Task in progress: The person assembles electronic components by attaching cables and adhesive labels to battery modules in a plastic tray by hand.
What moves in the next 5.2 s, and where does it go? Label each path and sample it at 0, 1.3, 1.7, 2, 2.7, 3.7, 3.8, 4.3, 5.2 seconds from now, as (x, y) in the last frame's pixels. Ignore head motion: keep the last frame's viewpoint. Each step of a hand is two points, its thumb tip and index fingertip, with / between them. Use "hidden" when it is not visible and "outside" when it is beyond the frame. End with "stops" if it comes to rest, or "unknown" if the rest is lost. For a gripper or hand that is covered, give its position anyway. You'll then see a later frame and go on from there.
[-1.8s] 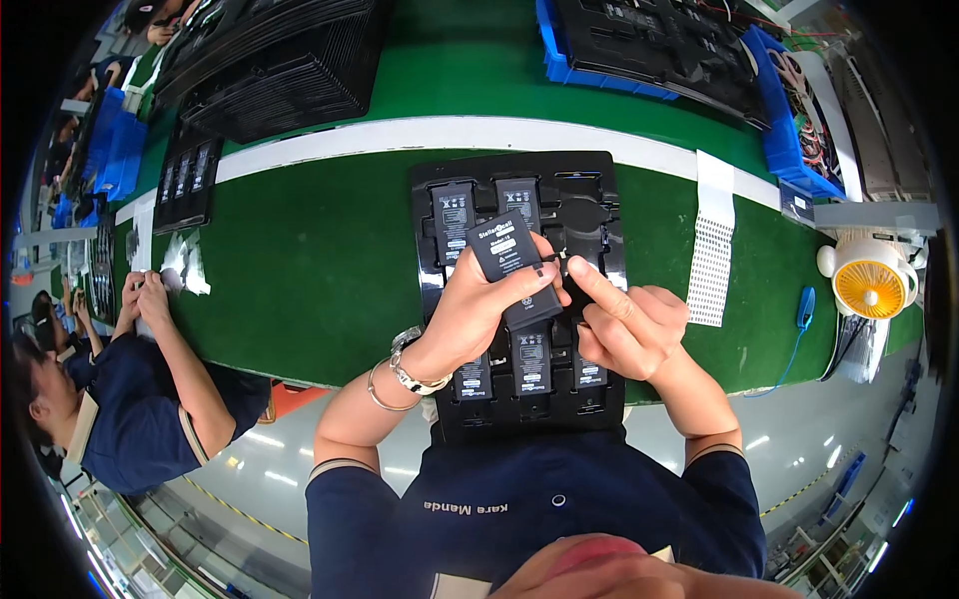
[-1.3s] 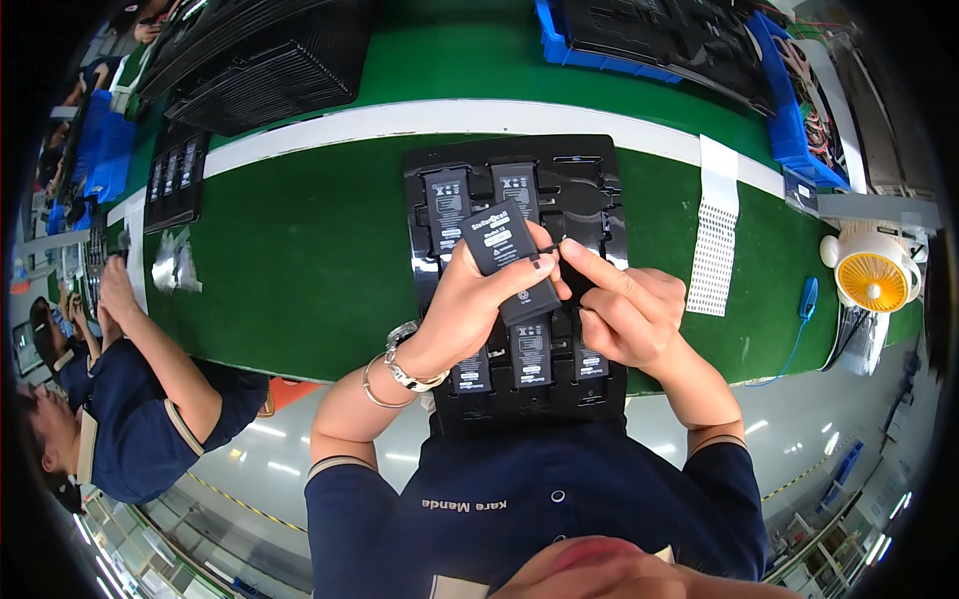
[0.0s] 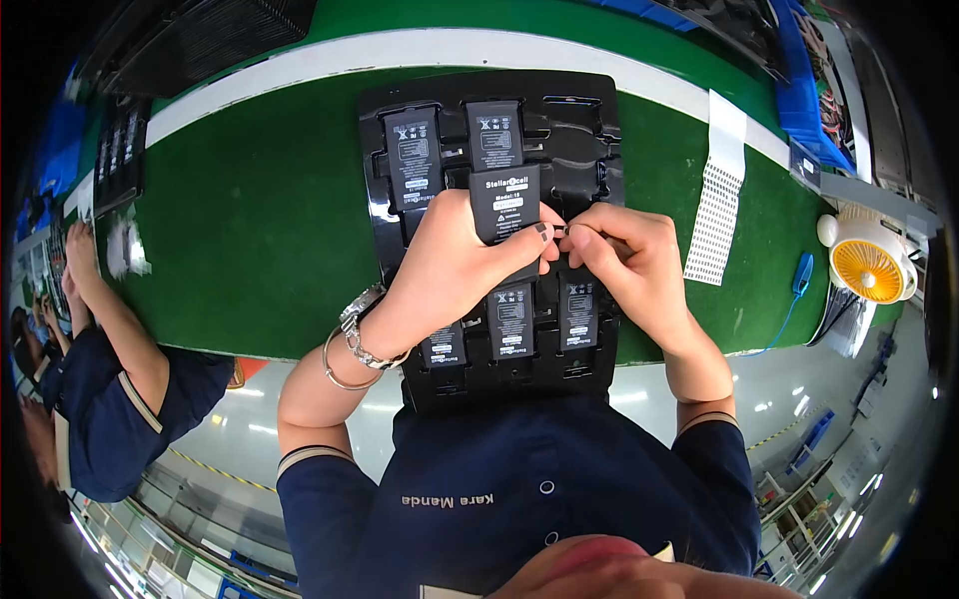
black plastic battery tray: (498, 237) (498, 237) (498, 237) (498, 237) (498, 237) (498, 237) (498, 237) (498, 237) (553, 140)
black phone battery: (506, 223) (516, 222) (505, 217) (498, 198) (569, 148) (615, 67) stops
left hand: (541, 234)/(554, 233) (542, 237)/(551, 239) (537, 228)/(550, 230) (531, 189)/(549, 188) (567, 196)/(590, 146) (554, 253)/(555, 238) (556, 259)/(559, 245) (528, 282)/(533, 252) (508, 261)/(526, 177)
right hand: (576, 236)/(571, 241) (573, 234)/(571, 239) (579, 216)/(593, 217) (676, 178)/(661, 185) (677, 173)/(667, 174) (579, 256)/(582, 253) (578, 260)/(585, 259) (585, 277)/(611, 280) (669, 201)/(667, 214)

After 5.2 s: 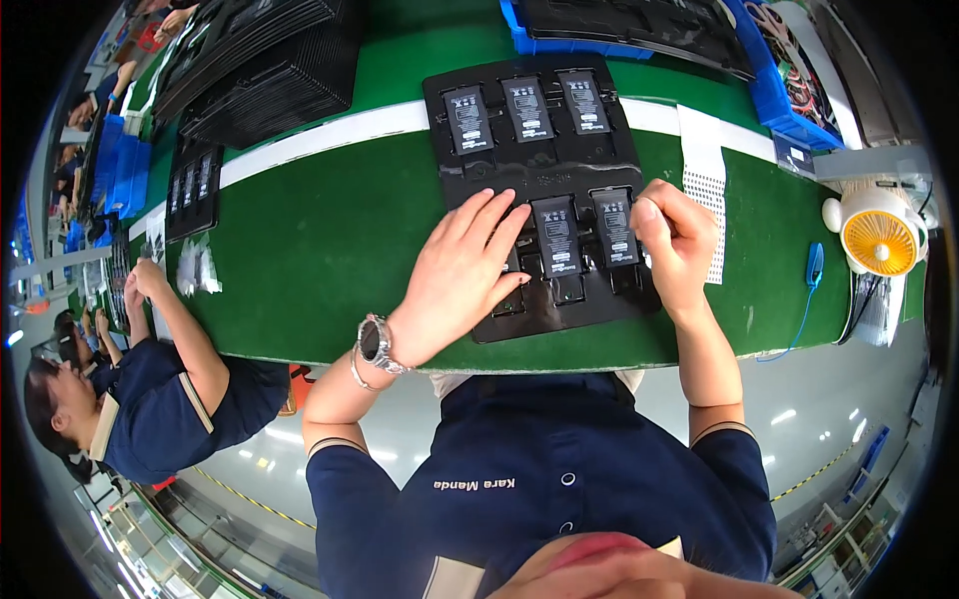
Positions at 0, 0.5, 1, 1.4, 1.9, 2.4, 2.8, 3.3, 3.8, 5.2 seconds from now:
black phone battery: (496, 249) (496, 241) (524, 221) (516, 232) (509, 224) (515, 230) stops
left hand: (520, 280)/(524, 207) (499, 253)/(500, 212) (547, 225)/(557, 212) (546, 243)/(557, 232) (544, 239)/(554, 224) (549, 245)/(561, 238) (550, 247)/(560, 244) (549, 256)/(558, 252) stops
right hand: (632, 203)/(637, 216) (623, 214)/(626, 229) (615, 267)/(630, 271) (593, 271)/(613, 283) (591, 265)/(613, 273) (584, 244)/(584, 246) (577, 248)/(579, 252) (575, 254)/(581, 263) stops

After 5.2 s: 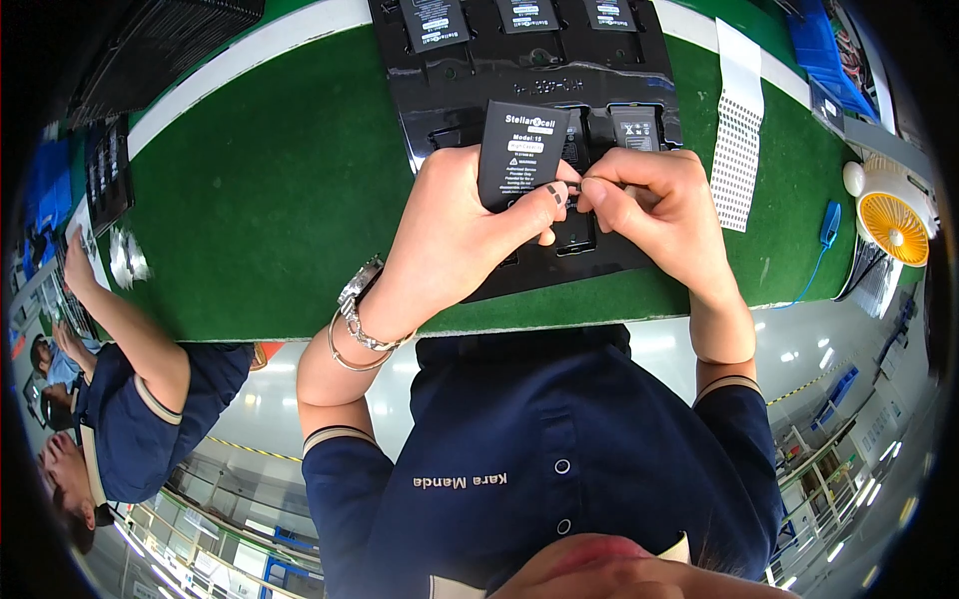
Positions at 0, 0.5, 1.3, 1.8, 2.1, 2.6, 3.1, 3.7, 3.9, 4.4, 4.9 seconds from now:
black phone battery: (520, 162) (511, 163) (490, 229) (485, 187) (490, 190) (490, 190) (490, 190) (490, 190) hidden hidden hidden
black phone battery: (572, 148) (572, 148) (572, 148) (572, 148) (572, 148) (572, 148) (572, 148) (573, 159) (571, 131) (523, 157) (515, 156)
left hand: (552, 196)/(564, 189) (543, 170)/(563, 170) (476, 249)/(491, 211) (489, 233)/(500, 167) (521, 241)/(520, 164) (531, 246)/(546, 154) (539, 242)/(556, 166) (571, 180)/(585, 125) (580, 143)/(586, 102) (563, 157)/(571, 141) (563, 165)/(570, 149)
right hand: (587, 190)/(592, 199) (603, 155)/(613, 165) (636, 131)/(628, 142) (620, 145)/(618, 150) (561, 241)/(565, 235) (550, 255)/(568, 249) (575, 259)/(610, 260) (739, 157)/(714, 197) (734, 163)/(710, 199) (630, 219)/(659, 234) (641, 211)/(660, 222)

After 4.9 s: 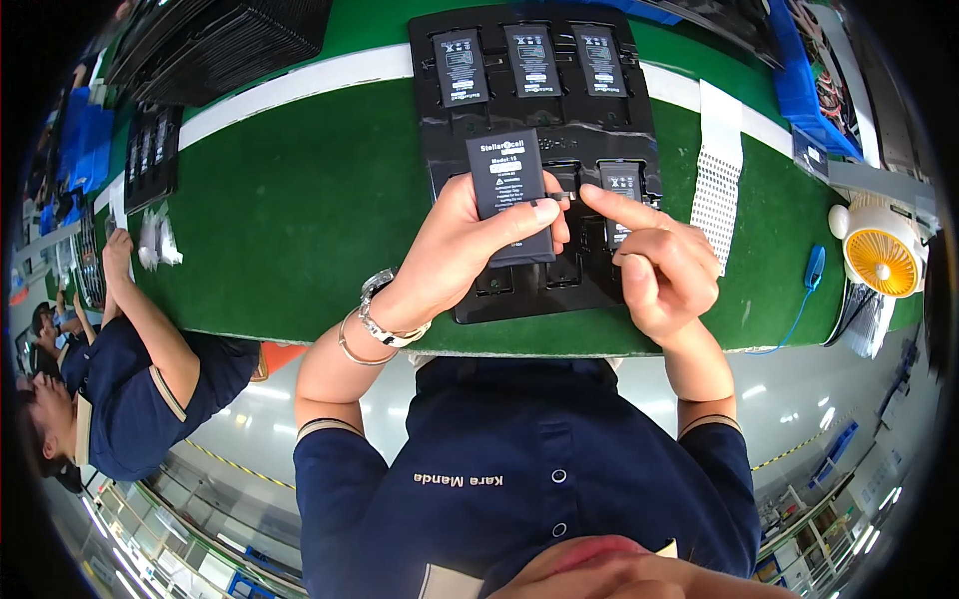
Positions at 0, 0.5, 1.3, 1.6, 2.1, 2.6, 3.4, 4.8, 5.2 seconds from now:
left hand: (550, 206)/(558, 195) (557, 220)/(568, 207) (554, 228)/(556, 224) (555, 228)/(559, 222) (551, 231)/(553, 223) (551, 232)/(553, 224) (552, 230)/(556, 224) (550, 232)/(553, 224) (548, 221)/(553, 216)
right hand: (613, 246)/(631, 256) (604, 218)/(598, 220) (576, 224)/(569, 231) (574, 224)/(568, 229) (574, 223)/(569, 232) (574, 226)/(568, 234) (574, 228)/(567, 235) (572, 227)/(567, 235) (581, 212)/(584, 220)

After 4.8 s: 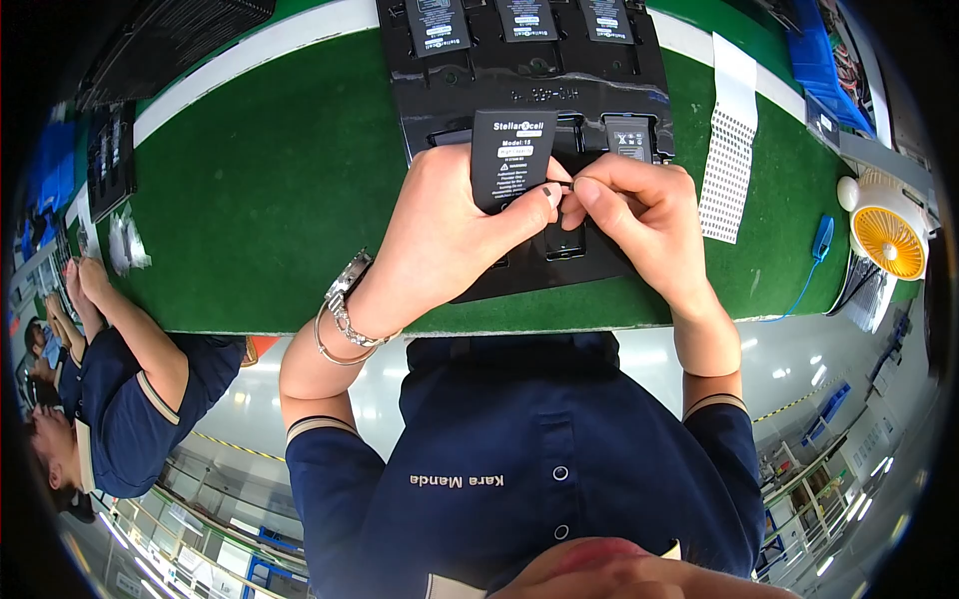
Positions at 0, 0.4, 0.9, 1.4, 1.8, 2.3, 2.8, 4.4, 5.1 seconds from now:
black plastic battery tray: (536, 93) (536, 93) (536, 93) (536, 93) (542, 93) (516, 91) (519, 106) stops
black phone battery: (509, 171) (504, 164) (561, 184) (563, 184) (565, 186) (540, 184) (555, 206) stops
black phone battery: (629, 145) (629, 145) (629, 145) (629, 145) (629, 145) (629, 145) (629, 145) (604, 171) (601, 129)
left hand: (552, 198)/(554, 188) (549, 185)/(553, 178) (553, 180)/(582, 150) (554, 219)/(563, 187) (552, 214)/(560, 161) (531, 216)/(539, 174) (561, 222)/(566, 186) (615, 206)/(617, 176) (626, 149)/(636, 114)
right hand: (577, 191)/(570, 199) (587, 173)/(589, 182) (712, 187)/(690, 190) (671, 216)/(664, 213) (667, 214)/(672, 212) (653, 210)/(658, 208) (638, 180)/(647, 177) (677, 197)/(689, 208) (731, 165)/(723, 184)

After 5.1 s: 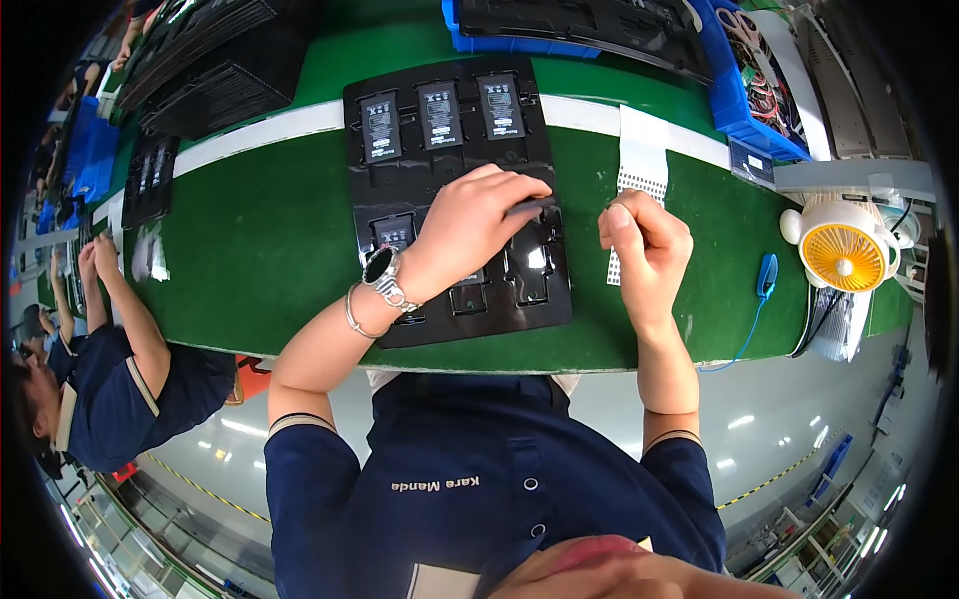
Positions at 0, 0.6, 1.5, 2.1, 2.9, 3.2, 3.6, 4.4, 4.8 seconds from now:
black phone battery: (526, 205) (472, 224) (486, 233) (487, 232) (490, 233) (491, 231) (492, 233) (485, 229) (491, 206)
left hand: (535, 216)/(541, 186) (510, 223)/(519, 224) (512, 244)/(520, 243) (511, 244)/(516, 243) (509, 248)/(514, 247) (510, 249)/(517, 246) (511, 249)/(518, 247) (516, 235)/(525, 232) (507, 206)/(514, 194)
right hand: (605, 208)/(608, 229) (557, 262)/(576, 269) (540, 249)/(539, 250) (535, 246)/(534, 254) (534, 249)/(533, 257) (535, 249)/(534, 256) (535, 248)/(533, 257) (544, 233)/(544, 234) (594, 179)/(584, 182)

